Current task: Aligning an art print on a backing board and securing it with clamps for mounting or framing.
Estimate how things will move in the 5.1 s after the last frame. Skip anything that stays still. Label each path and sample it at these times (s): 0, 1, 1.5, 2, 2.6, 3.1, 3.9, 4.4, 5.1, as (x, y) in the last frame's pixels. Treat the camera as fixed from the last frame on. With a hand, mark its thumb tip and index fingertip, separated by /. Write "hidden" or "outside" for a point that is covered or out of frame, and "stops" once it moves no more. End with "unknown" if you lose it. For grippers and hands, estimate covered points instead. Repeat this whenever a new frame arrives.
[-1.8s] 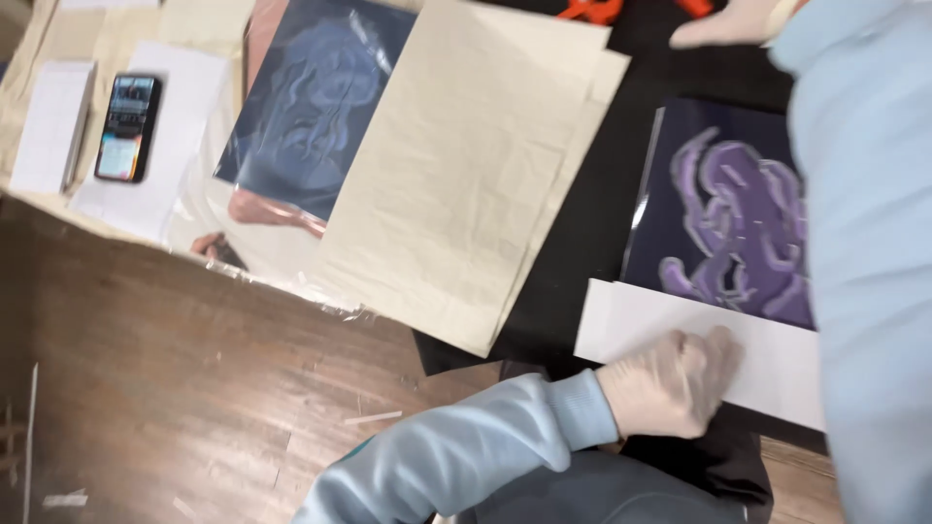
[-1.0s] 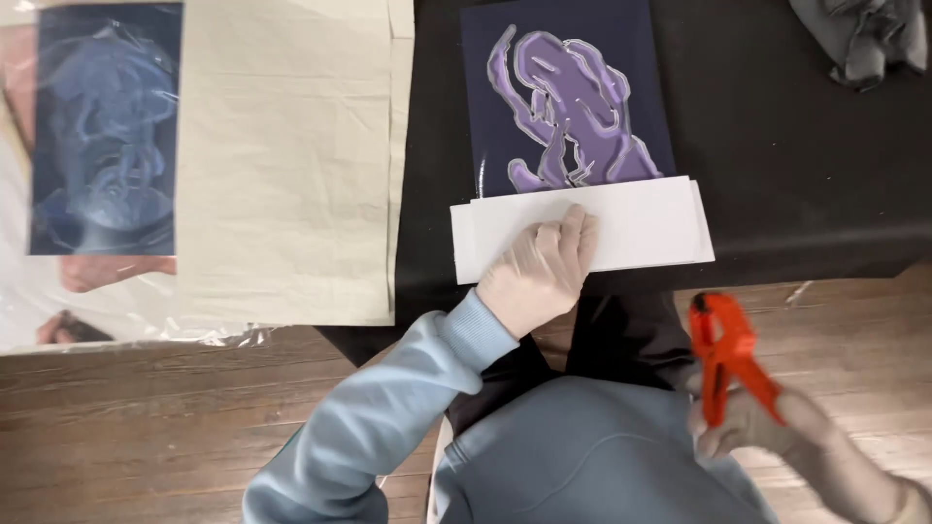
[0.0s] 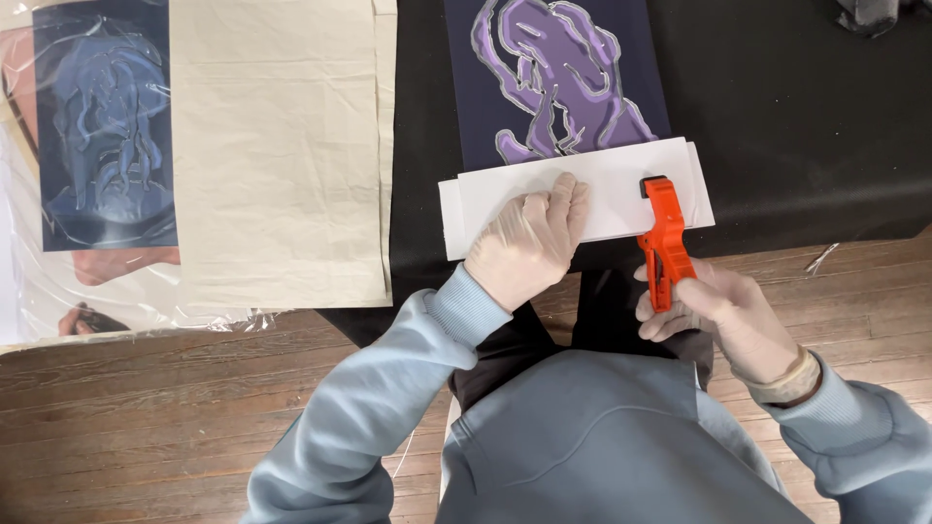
orange spring clamp: (664, 240) (686, 231) stops
orange spring clamp: hidden hidden hidden (887, 325) (715, 387) (739, 472) (786, 110) (809, 114) (809, 114)
left hand: (549, 200)/(570, 176) (574, 226)/(568, 201) (563, 217)/(569, 180) (562, 200)/(570, 182) (553, 190)/(572, 165) (560, 188)/(577, 163) (557, 198)/(581, 166) (575, 203)/(589, 173) (572, 197)/(587, 169)

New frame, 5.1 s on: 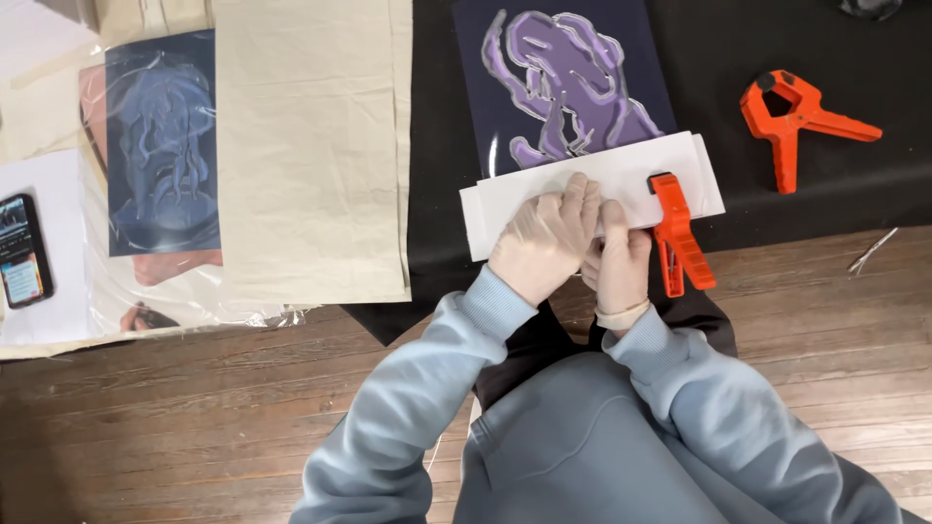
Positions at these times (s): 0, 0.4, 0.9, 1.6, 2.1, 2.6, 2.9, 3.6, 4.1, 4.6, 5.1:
purple figure art print: (565, 84) (565, 84) (565, 84) (565, 84) (565, 84) (565, 84) (567, 92) (559, 88) (552, 93) stops
orange spring clamp: (676, 233) (676, 233) (676, 233) (676, 233) (676, 233) (676, 233) (657, 247) (654, 241) (646, 242) stops
orange spring clamp: (795, 119) (795, 119) (745, 117) (522, 311) (525, 250) (528, 243) (530, 265) (533, 291) (532, 293) (531, 302) (541, 307)
left hand: (569, 201)/(582, 175) (598, 223)/(612, 184) (814, 161)/(875, 118) (534, 370)/(522, 346) (538, 320)/(547, 306) (536, 293)/(549, 287) (571, 346)/(534, 285) (572, 189)/(574, 150) (567, 188)/(568, 149) (559, 183)/(562, 170) (573, 233)/(579, 193)
right hand: (614, 204)/(595, 245) (606, 212)/(584, 226) (620, 211)/(607, 206) (602, 211)/(583, 244) (599, 216)/(584, 252) (598, 219)/(581, 247) (599, 220)/(586, 255) (587, 230)/(577, 208) (586, 226)/(570, 222) (582, 226)/(569, 235) (578, 257)/(555, 279)

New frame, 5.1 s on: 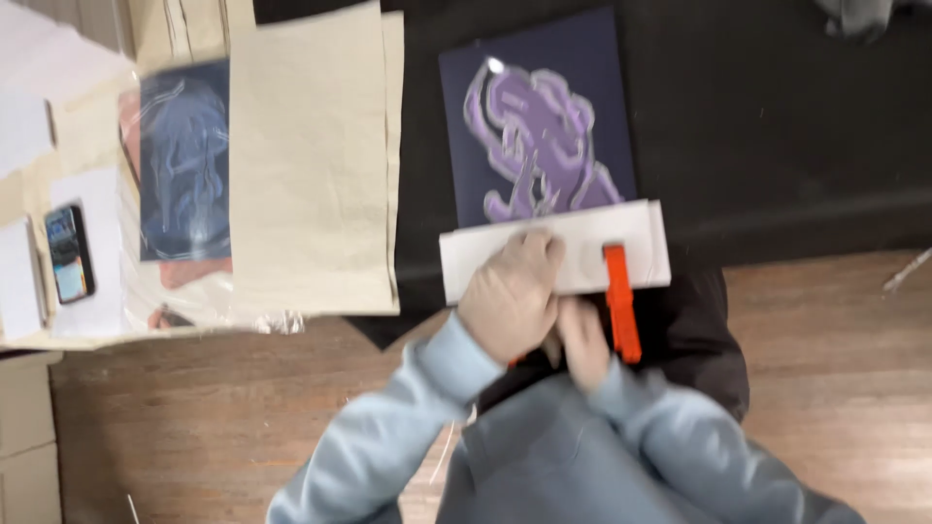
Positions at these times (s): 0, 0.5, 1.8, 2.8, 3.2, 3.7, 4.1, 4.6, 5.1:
purple figure art print: (540, 138) outside stops
folded white paper strip: (561, 252) (523, 217) stops
orange spring clamp: (620, 300) (512, 174) stops
orange spring clamp: (517, 360) (483, 227) stops
gray cloth: (862, 15) (862, 15) (862, 15) (862, 15) (862, 15) (862, 15) (862, 15) (862, 15) outside
left hand: (550, 289)/(555, 251) (525, 243)/(533, 189) (595, 207)/(575, 181) (570, 174)/(549, 154) (567, 168)/(548, 150) (576, 156)/(543, 143) (532, 35)/outside (546, 40)/outside (553, 38)/(493, 8)
right hand: (565, 300)/(543, 320) outside outside (555, 42)/(493, 12) (552, 38)/(492, 19) (552, 40)/(492, 22) (562, 65)/(495, 31) (557, 5)/outside outside

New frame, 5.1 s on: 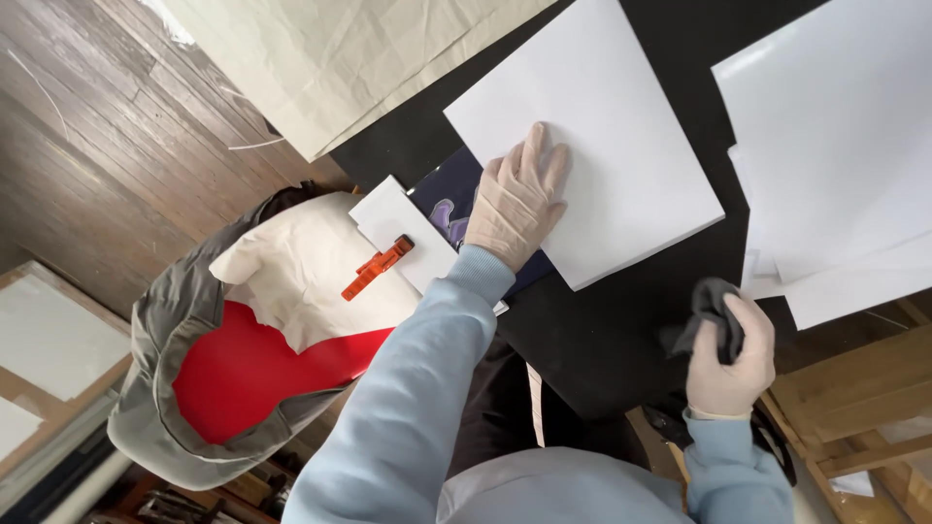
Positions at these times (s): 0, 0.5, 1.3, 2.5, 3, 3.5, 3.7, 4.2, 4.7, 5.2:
gray cloth: (708, 317) (610, 172) (605, 157) (586, 129) (546, 85) (589, 125) (643, 222) (607, 154) (775, 313) (775, 313)
left hand: (560, 208)/(561, 143) (565, 210)/(552, 140) (568, 208)/(553, 141) (569, 210)/(553, 147) (572, 210)/(557, 148) (568, 208)/(552, 144) (567, 205)/(551, 141) (563, 203)/(545, 140) (552, 195)/(542, 145) (472, 276)/(457, 261)
right hand: (699, 307)/(721, 283) (610, 203)/(588, 184) (609, 184)/(584, 170) (591, 155)/(571, 138) (559, 112)/(534, 97) (591, 150)/(562, 130) (645, 250)/(615, 227) (609, 184)/(583, 159) (653, 248)/(701, 197) (604, 171)/(697, 92)

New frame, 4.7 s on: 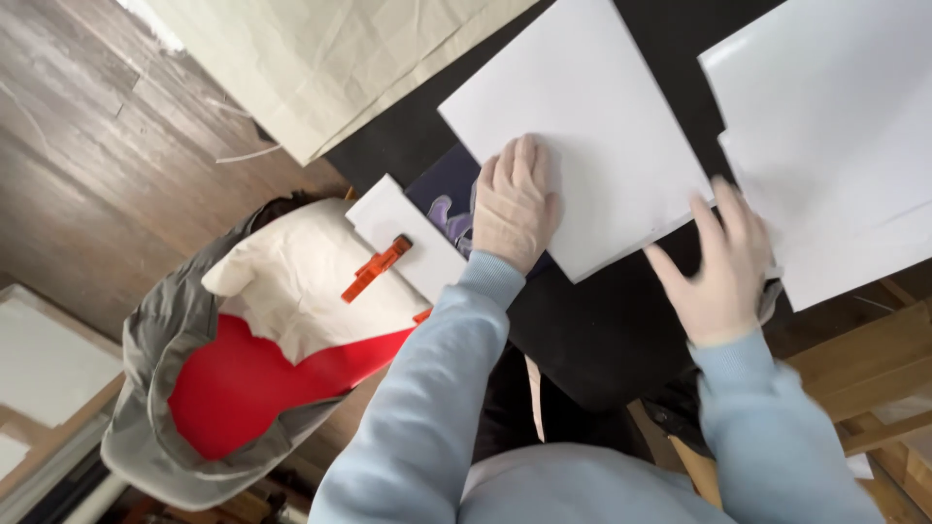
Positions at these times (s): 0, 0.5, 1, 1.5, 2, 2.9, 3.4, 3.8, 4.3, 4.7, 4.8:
purple figure art print: (444, 201) (444, 201) (534, 203) (543, 206) (548, 209) (535, 211) (548, 220) (541, 233) (525, 206) (520, 224) (520, 228)
folded white paper strip: (409, 242) (409, 242) (448, 265) (445, 264) (444, 259) (438, 253) (466, 259) (475, 269) (458, 260) (438, 267) (436, 267)
orange spring clamp: (422, 316) (422, 316) (452, 335) (455, 336) (457, 334) (657, 348) (683, 325) stops
orange spring clamp: (376, 268) (376, 268) (402, 279) (390, 276) (386, 267) (380, 260) (411, 265) (411, 286) (347, 315) (564, 373) (611, 357)
large white paper sheet: (577, 138) (586, 131) (709, 144) (850, 199) (804, 242) stops
left hand: (548, 195)/(539, 144) (470, 276)/(455, 260) (445, 295)/(439, 292) (438, 292)/(433, 282) (435, 284)/(433, 272) (427, 281)/(426, 265) (452, 289)/(454, 280) (449, 302)/(428, 293) (442, 296)/(450, 290) (425, 298)/(427, 279) (426, 290)/(433, 271)
right hand: (649, 247)/(697, 195) (600, 171)/(691, 91) (730, 176)/(801, 105) (835, 198)/(827, 169) (426, 364)/(437, 323) (618, 374)/(678, 366) (409, 362)/(392, 379) (355, 316)/(377, 293) (299, 357)/(306, 342) (512, 412)/(567, 391) (567, 380)/(630, 377)

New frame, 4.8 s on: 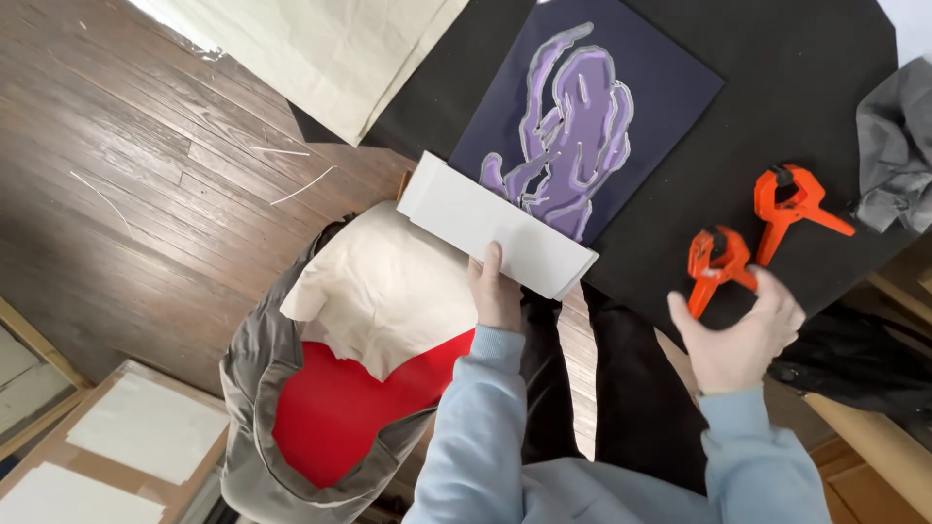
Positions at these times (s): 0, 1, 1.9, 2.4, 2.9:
purple figure art print: (575, 124) (608, 145) (668, 186) (582, 135) (577, 108)
folded white paper strip: (497, 226) (496, 245) outside outside outside
orange spring clamp: (719, 265) (725, 235) stops
left hand: (493, 245)/(495, 229) (482, 271)/(495, 232) outside (447, 252)/(435, 239) (505, 243)/(481, 215)
right hand: (676, 299)/(751, 270) (643, 264)/(663, 268) (706, 270)/(717, 281) (618, 210)/(633, 184) (512, 260)/(513, 202)

